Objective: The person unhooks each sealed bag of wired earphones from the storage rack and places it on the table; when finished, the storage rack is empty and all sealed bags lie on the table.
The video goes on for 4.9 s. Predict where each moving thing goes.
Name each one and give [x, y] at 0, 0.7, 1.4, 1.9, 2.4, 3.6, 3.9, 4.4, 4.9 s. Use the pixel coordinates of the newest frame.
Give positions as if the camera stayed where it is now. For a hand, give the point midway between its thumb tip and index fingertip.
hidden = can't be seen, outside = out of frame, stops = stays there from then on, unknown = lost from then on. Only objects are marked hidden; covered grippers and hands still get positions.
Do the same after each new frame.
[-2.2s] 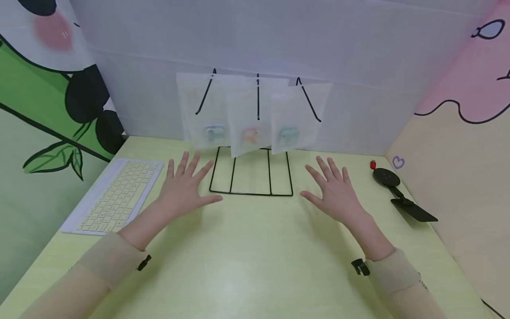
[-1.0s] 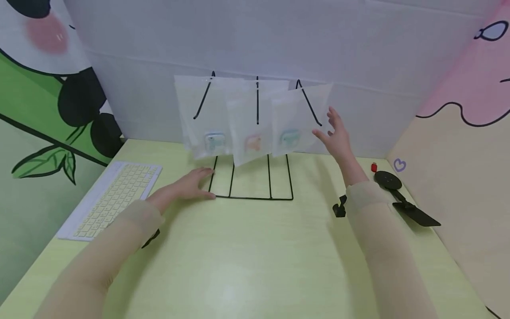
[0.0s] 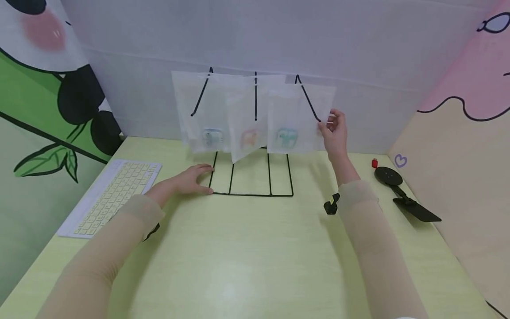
sealed bag of teal earphones: [300, 119] [304, 125] [315, 132] [324, 142] [338, 152] [355, 155] [346, 162] [329, 169] [324, 172]
right hand: [316, 117] [321, 122] [329, 128] [339, 137] [352, 145] [369, 146] [357, 150] [337, 160] [329, 167]

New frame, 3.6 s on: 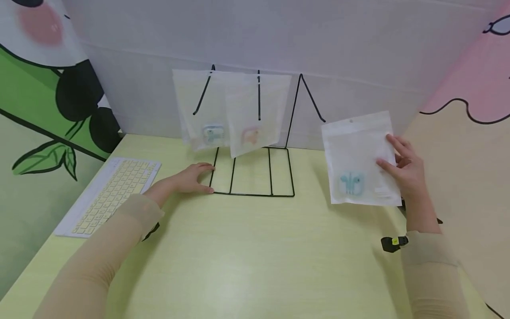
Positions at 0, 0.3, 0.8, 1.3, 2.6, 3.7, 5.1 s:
sealed bag of teal earphones: [361, 160] [350, 167] [332, 172] [327, 175] [327, 183] stops
right hand: [374, 149] [362, 153] [340, 162] [332, 168] [328, 141] [274, 126] [267, 138]

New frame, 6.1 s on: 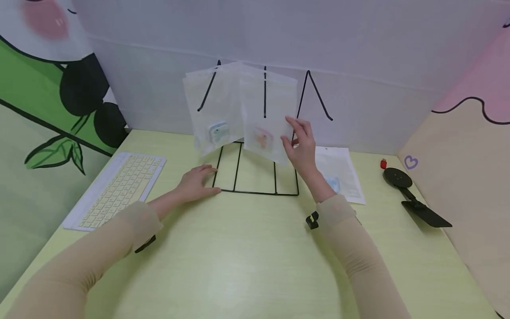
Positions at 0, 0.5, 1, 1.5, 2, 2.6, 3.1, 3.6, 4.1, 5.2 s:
sealed bag of pink earphones: [268, 118] [273, 122] [279, 127] [283, 131] [289, 134] [300, 145] [312, 182] [336, 208] [367, 234] [354, 281]
right hand: [277, 127] [284, 129] [291, 130] [299, 132] [305, 136] [316, 143] [344, 168] [373, 190] [393, 215] [369, 252]

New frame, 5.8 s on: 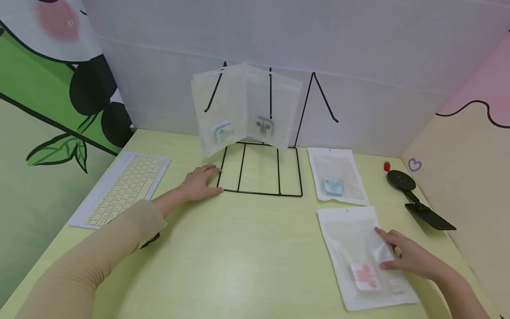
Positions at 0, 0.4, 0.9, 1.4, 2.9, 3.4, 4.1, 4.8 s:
sealed bag of pink earphones: [364, 255] [360, 253] [355, 249] stops
sealed bag of black earphones: [272, 106] [272, 106] [272, 106] [272, 106] [271, 107] [274, 107] [280, 106] [285, 108]
right hand: [369, 246] [364, 248] [362, 224] [342, 174] [282, 124] [285, 122] [299, 112] [306, 113]

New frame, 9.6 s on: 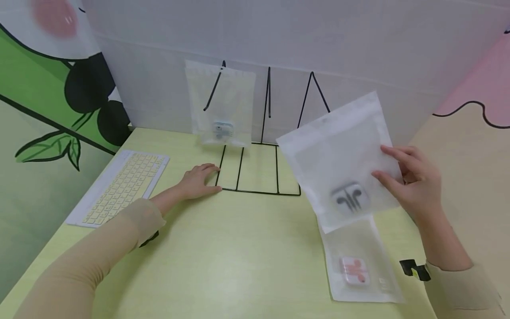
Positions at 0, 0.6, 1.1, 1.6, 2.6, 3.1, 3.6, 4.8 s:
sealed bag of black earphones: [341, 163] [331, 202] [316, 220] [313, 231] [291, 253] stops
right hand: [370, 161] [354, 192] [329, 204] [318, 216] [300, 240] [297, 245] [300, 216] [289, 185]

